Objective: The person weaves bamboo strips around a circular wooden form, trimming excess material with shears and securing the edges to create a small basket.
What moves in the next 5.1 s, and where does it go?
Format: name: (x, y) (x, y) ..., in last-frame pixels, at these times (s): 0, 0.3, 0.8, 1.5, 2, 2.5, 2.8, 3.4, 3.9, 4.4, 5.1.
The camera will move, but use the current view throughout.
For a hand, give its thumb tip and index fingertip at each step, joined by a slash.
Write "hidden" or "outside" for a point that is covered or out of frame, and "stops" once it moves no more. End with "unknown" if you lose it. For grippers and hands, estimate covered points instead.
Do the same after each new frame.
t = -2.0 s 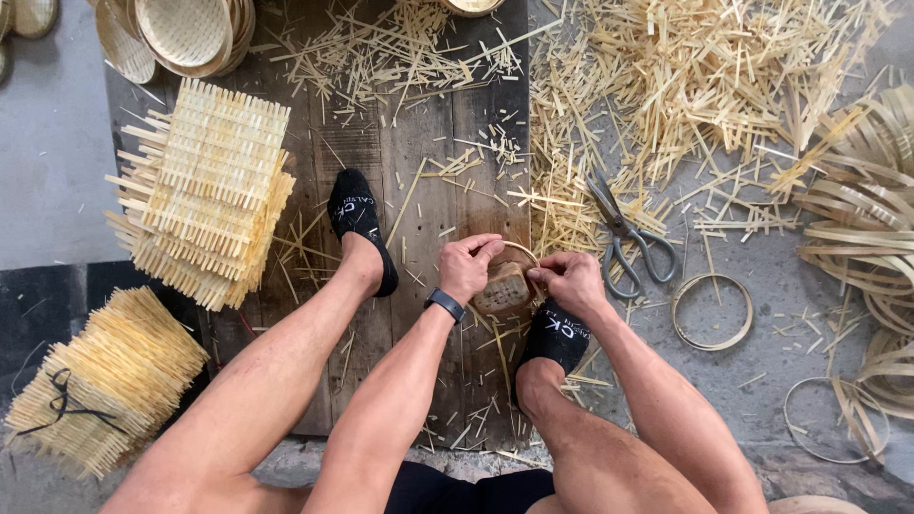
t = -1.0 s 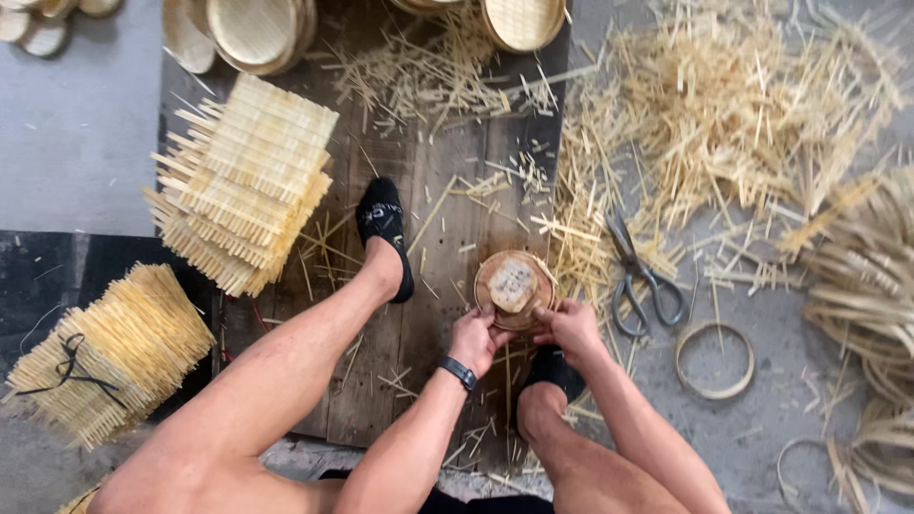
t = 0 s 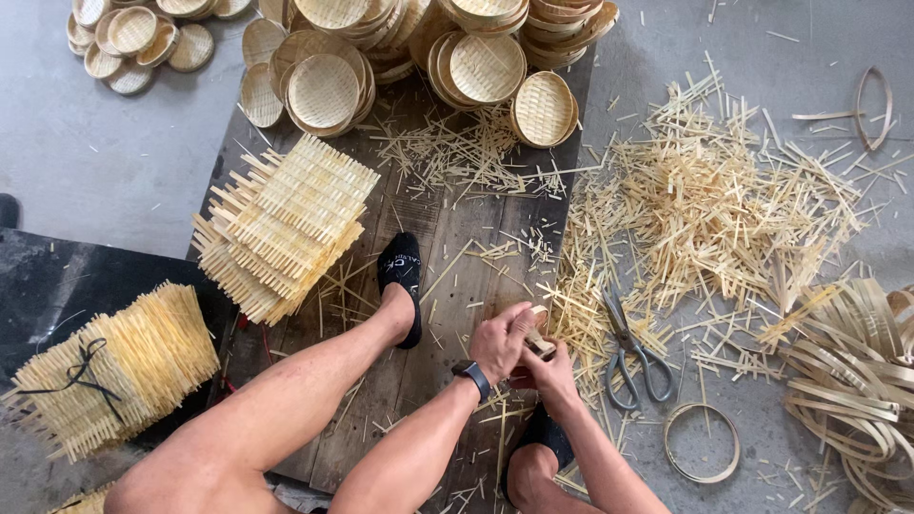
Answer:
round wooden form with handle: (530, 350) (543, 348) (538, 352) (513, 318) (511, 322) (511, 322) (511, 322) hidden hidden hidden hidden
small round woven basket: (524, 323) (483, 324) outside outside outside outside outside hidden hidden hidden hidden
woven bamboo mat (basket body): (320, 190) (320, 190) (320, 190) (320, 190) (317, 180) (313, 186) (308, 177) (500, 314) (510, 321) (513, 310) (527, 308)
coiled bamboo rings: (701, 443) (701, 443) (701, 443) (701, 443) (701, 443) (701, 443) (701, 443) (701, 443) (701, 443) (701, 443) (716, 428)
left hand: (530, 315)/(527, 304) (477, 285)/(478, 292) (451, 106)/(472, 147) (398, 234)/(388, 207) (306, 214)/(291, 223) (307, 217)/(284, 228) (289, 219)/(292, 222) (464, 296)/(461, 285) (474, 317)/(469, 308) (489, 340)/(523, 317) (512, 352)/(535, 309)
right hand: (520, 345)/(539, 340) (557, 366)/(554, 350) (551, 365)/(549, 359) (535, 342)/(528, 355) (545, 351)/(534, 359) (546, 356)/(537, 355) (546, 355)/(536, 353) (567, 329)/(554, 332) (543, 333)/(553, 324) (543, 324)/(557, 317) (677, 449)/(683, 444)

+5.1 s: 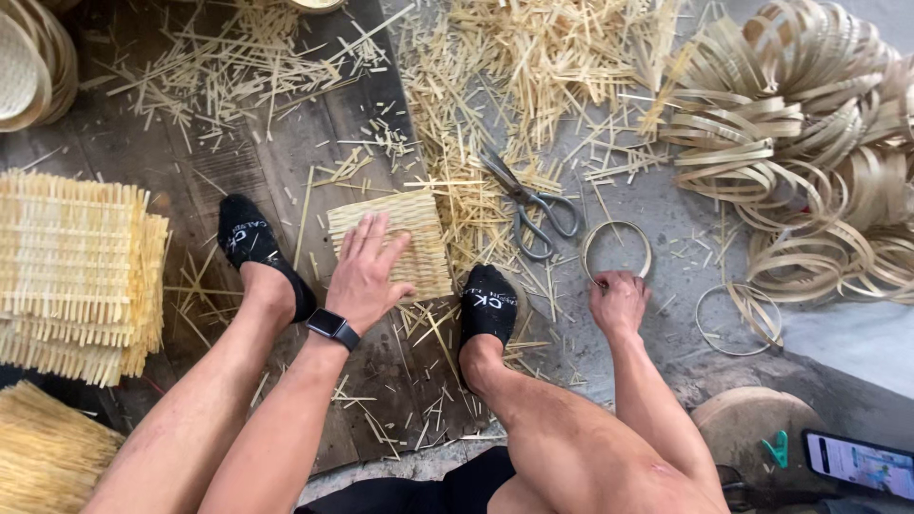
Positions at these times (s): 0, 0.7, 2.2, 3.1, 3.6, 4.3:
woven bamboo mat (basket body): (390, 247) (388, 286) (388, 286) (388, 264) (391, 263) (397, 267)
thin bamboo hoop: hidden (608, 250) (527, 296) (333, 296) (371, 287) (330, 284)
coiled bamboo rings: (617, 254) (593, 238) (540, 243) (576, 234) stops
left hand: (408, 292)/(408, 238) (514, 276)/(510, 253) (470, 209)/(502, 232) (317, 266)/(344, 267) (368, 272)/(367, 273) (288, 263)/(297, 260)
right hand: (595, 286)/(599, 279) (580, 301)/(578, 303) (535, 318)/(557, 319) (437, 258)/(449, 252) (435, 256)/(445, 249) (437, 261)/(452, 241)

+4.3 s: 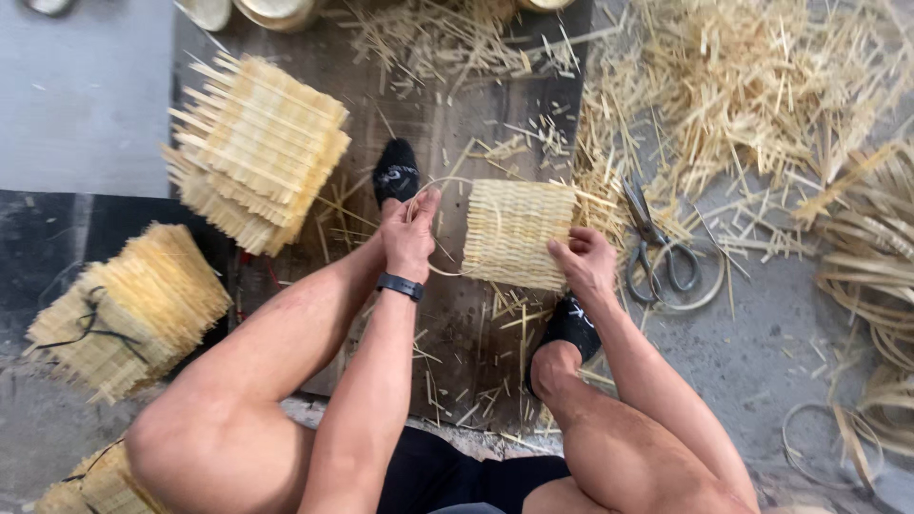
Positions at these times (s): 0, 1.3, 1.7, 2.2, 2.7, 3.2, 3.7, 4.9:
thin bamboo hoop: (456, 226) (497, 245) (510, 247) (513, 239) (511, 245) (509, 241) (523, 242) (520, 236)
left hand: (433, 192)/(435, 194) (451, 193)/(463, 212) (470, 236)/(475, 221) (478, 230)/(475, 220) (476, 234)/(473, 221) (472, 232)/(469, 227) (523, 200)/(526, 193) (525, 192)/(519, 193)
right hand: (553, 244)/(570, 233) (544, 249)/(544, 237) (547, 248)/(557, 241) (550, 241)/(558, 236) (546, 248)/(556, 242) (546, 243)/(555, 236) (509, 264)/(507, 291) (548, 212)/(560, 233)

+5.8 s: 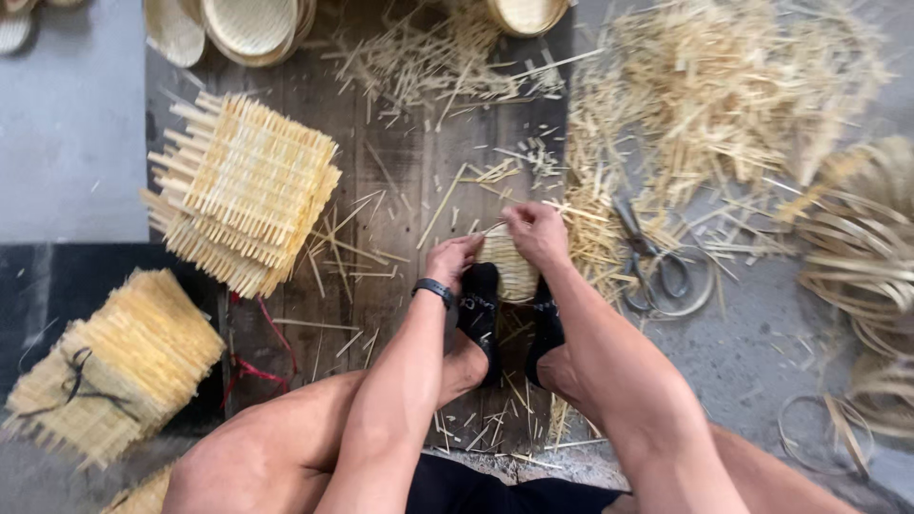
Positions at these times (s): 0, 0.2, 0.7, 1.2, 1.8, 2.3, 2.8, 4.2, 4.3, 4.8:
round wooden form with handle: hidden hidden (535, 269) (506, 253) (531, 240) (534, 241) (529, 239) (532, 250) (535, 251) (535, 258)
woven bamboo mat (basket body): (506, 263) (505, 251) (536, 268) (507, 253) (527, 242) (529, 241) (526, 239) (528, 252) stops
metal shears: (643, 250) (643, 250) (643, 250) (652, 233) (634, 282) (597, 256) (600, 245) (590, 250) (587, 247) (594, 255)
left hand: (477, 235)/(475, 237) (481, 232)/(477, 224) (500, 284)/(506, 272) (539, 271)/(503, 227) (547, 270)/(536, 219) (542, 264)/(534, 223) (534, 270)/(546, 232) (529, 270)/(521, 224) (532, 269)/(526, 225) (517, 278)/(542, 237)
right hand: (500, 217)/(514, 221) (628, 211)/(631, 207) (675, 325)/(684, 324) (645, 267)/(679, 239) (612, 309)/(634, 308) (612, 274)/(627, 271) (620, 262)/(637, 252) (605, 268)/(628, 253) (590, 266)/(620, 248) (609, 277)/(625, 266)

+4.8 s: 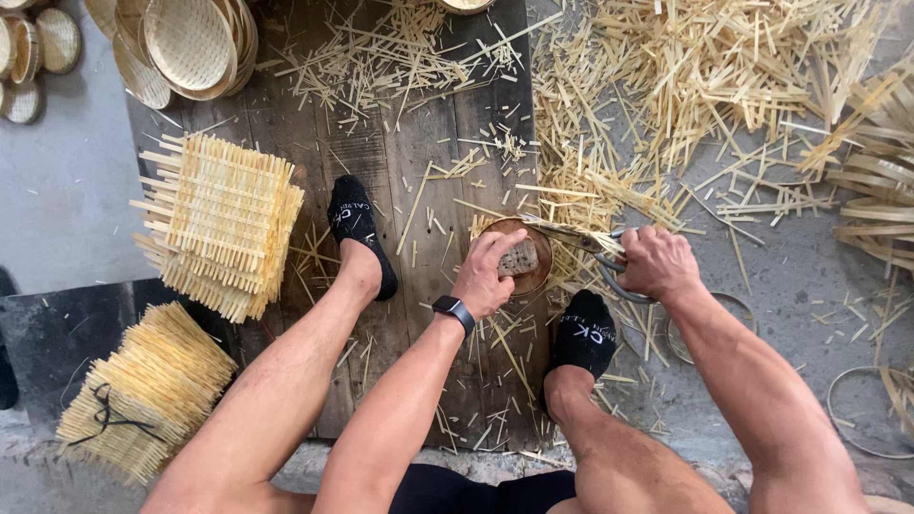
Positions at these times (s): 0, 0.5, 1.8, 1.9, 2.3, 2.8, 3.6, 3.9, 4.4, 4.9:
round wooden form with handle: (516, 256) (509, 256) (516, 261) (517, 261) (523, 272) (523, 272) (515, 267) (545, 274) (572, 278) (545, 285)
woven bamboo mat (basket body): (513, 256) (508, 257) (515, 262) (516, 261) (523, 266) (524, 267) (509, 260) (531, 259) (476, 224) outside
metal shears: (591, 243) (592, 244) (584, 243) (599, 237) (665, 217) stops
left hand: (502, 277)/(521, 232) (499, 280)/(525, 239) (513, 298)/(543, 253) (511, 295)/(541, 253) (514, 229)/(508, 228) (510, 230)/(506, 229) (490, 264)/(497, 257) (530, 258)/(529, 238) (445, 166)/(462, 182) (510, 213)/(518, 221)
right hand: (617, 263)/(637, 249) (610, 254)/(633, 250) (599, 260)/(625, 254) (613, 259)/(643, 260) (572, 263)/(582, 239) (550, 249)/(553, 247) (551, 273)/(551, 271) (539, 277)/(551, 262) (593, 285)/(577, 271) (574, 288)/(558, 269)

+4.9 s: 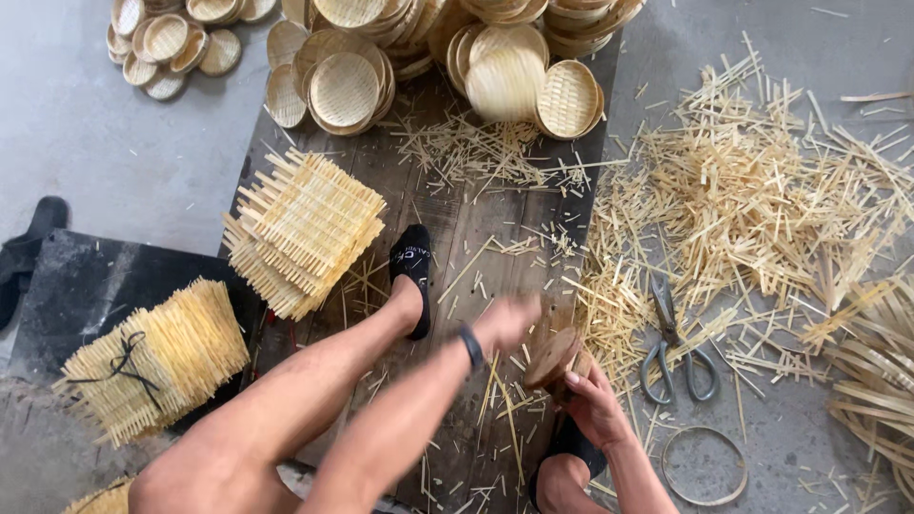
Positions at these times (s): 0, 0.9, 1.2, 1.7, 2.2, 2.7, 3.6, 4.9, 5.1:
round wooden form with handle: (553, 360) (522, 339) (522, 339) (522, 339) (522, 339) (522, 339) (522, 339) hidden hidden
woven bamboo mat (basket body): (506, 83) (522, 197) (550, 196) outside hidden hidden hidden hidden hidden
square woven bamboo mat: (320, 214) (320, 214) (320, 214) (320, 214) (320, 210) (280, 213) (314, 232) (528, 324) (520, 325)
left hand: (536, 294)/(538, 303) (528, 215)/(472, 198) (533, 205)/(522, 187) (493, 87)/(479, 3) (349, 275)/(303, 224) (286, 231)/(280, 225) (311, 261)/(305, 229) (493, 318)/(487, 308) (487, 319)/(478, 305)
right hand: (577, 370)/(564, 353) (552, 403)/(548, 395) (552, 400)/(545, 395) (552, 394)/(547, 389) (561, 364)/(558, 359) (559, 356)/(551, 357) (567, 369)/(559, 370) (581, 336)/(582, 336) (700, 376)/(707, 381)

